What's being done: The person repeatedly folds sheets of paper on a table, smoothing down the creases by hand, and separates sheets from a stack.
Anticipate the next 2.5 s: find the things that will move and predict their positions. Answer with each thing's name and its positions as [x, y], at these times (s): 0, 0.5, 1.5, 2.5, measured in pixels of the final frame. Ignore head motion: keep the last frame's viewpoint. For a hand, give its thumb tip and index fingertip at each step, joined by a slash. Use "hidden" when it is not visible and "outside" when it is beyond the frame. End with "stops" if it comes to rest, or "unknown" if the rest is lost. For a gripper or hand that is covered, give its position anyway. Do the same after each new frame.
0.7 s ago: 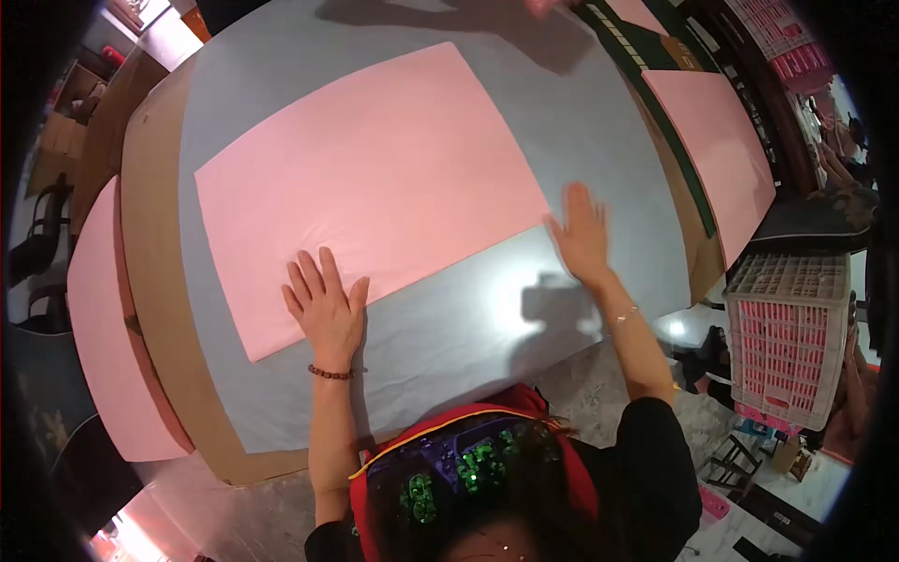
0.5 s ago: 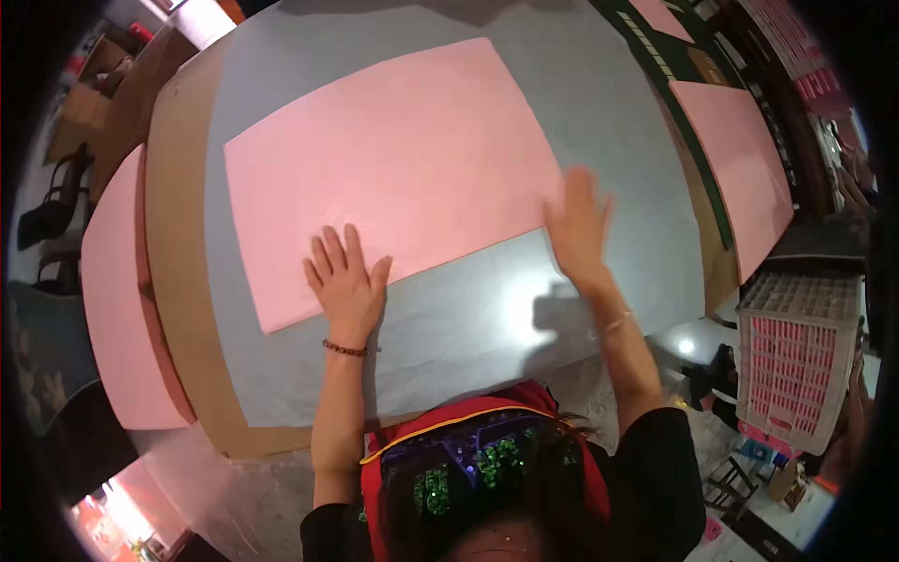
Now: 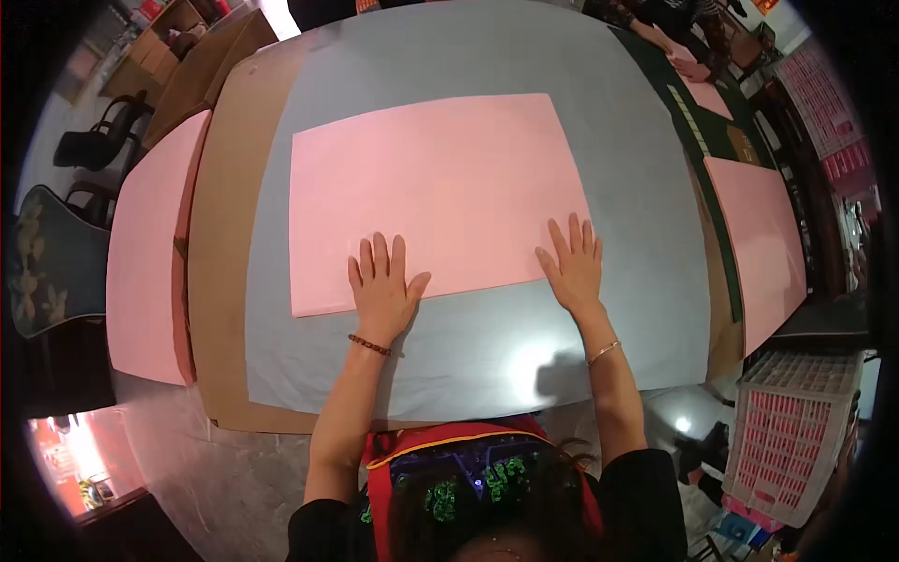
left hand: [425, 275]/[397, 239] [480, 269]/[459, 231] [398, 267]/[380, 238] [339, 143]/[330, 125]

